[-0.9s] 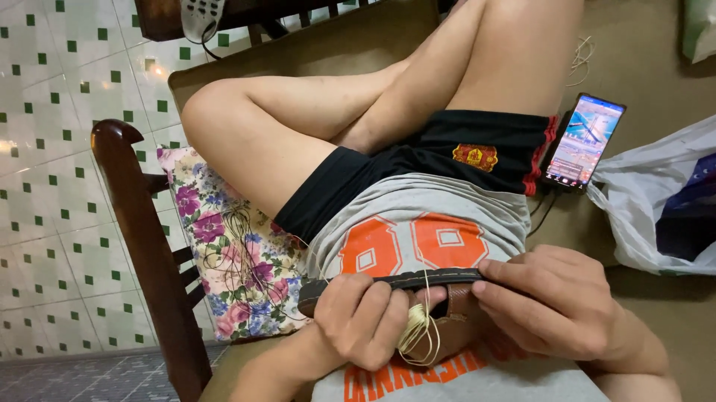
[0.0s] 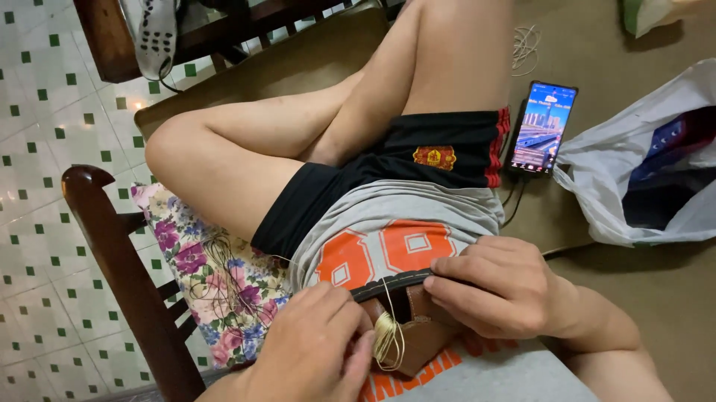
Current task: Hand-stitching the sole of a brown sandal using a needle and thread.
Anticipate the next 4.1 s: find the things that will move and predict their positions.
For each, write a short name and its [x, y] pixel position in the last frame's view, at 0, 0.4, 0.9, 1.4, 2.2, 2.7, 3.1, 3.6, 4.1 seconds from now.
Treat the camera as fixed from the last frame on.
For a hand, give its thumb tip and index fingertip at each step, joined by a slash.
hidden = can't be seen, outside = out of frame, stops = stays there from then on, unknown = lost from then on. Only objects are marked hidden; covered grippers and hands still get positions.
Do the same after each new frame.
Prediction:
brown sandal with black sole: [412, 308] [407, 298] [389, 306] [383, 300] [393, 309] [400, 314] [398, 325] [398, 315] [396, 312]
bundle of cream thread: [387, 337] [381, 329] [362, 335] [360, 323] [363, 344] [374, 344] [372, 347] [374, 348] [369, 333]
left hand: [369, 331]/[352, 338] [364, 324]/[356, 327] [340, 324]/[332, 331] [328, 327]/[339, 315] [374, 305]/[351, 300] [368, 318]/[354, 301] [350, 326]/[354, 305] [364, 321]/[354, 308] [342, 303]/[352, 292]
right hand: [436, 300]/[432, 283] [433, 286]/[425, 268] [422, 313]/[412, 288] [421, 301]/[411, 276] [420, 327]/[412, 303] [414, 317]/[392, 293] [373, 335]/[398, 307] [408, 335]/[388, 326] [372, 297]/[403, 286]

